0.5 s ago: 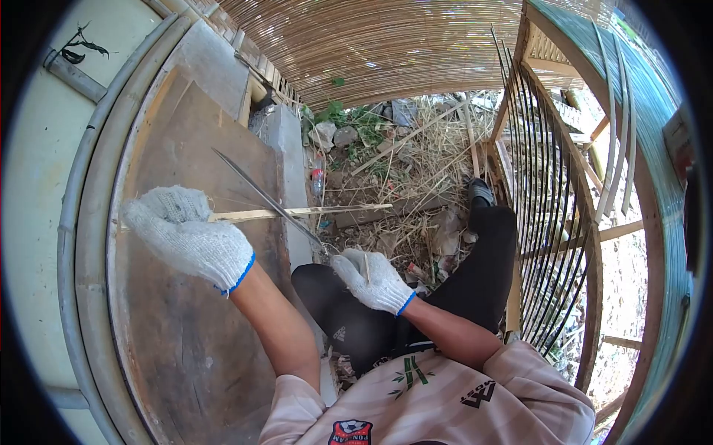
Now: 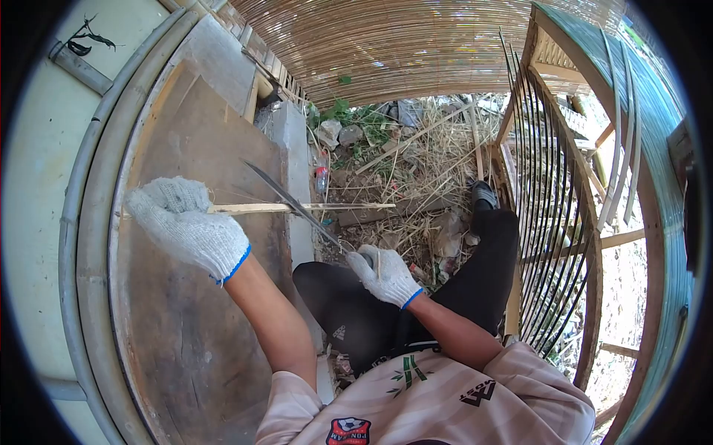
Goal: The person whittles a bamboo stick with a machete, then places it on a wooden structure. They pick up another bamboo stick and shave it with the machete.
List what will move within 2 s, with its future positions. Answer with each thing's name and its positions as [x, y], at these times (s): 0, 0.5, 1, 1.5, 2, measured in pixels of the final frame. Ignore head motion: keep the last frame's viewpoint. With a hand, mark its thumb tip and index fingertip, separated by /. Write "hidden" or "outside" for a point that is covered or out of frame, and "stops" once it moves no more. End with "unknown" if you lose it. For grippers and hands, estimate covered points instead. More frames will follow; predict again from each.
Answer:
machete: [305, 215] [393, 234] [333, 224] [321, 221] [342, 218]
right hand: [352, 255]/[360, 264] [407, 250]/[413, 264] [369, 265]/[375, 274] [357, 260]/[366, 270] [374, 257]/[382, 266]

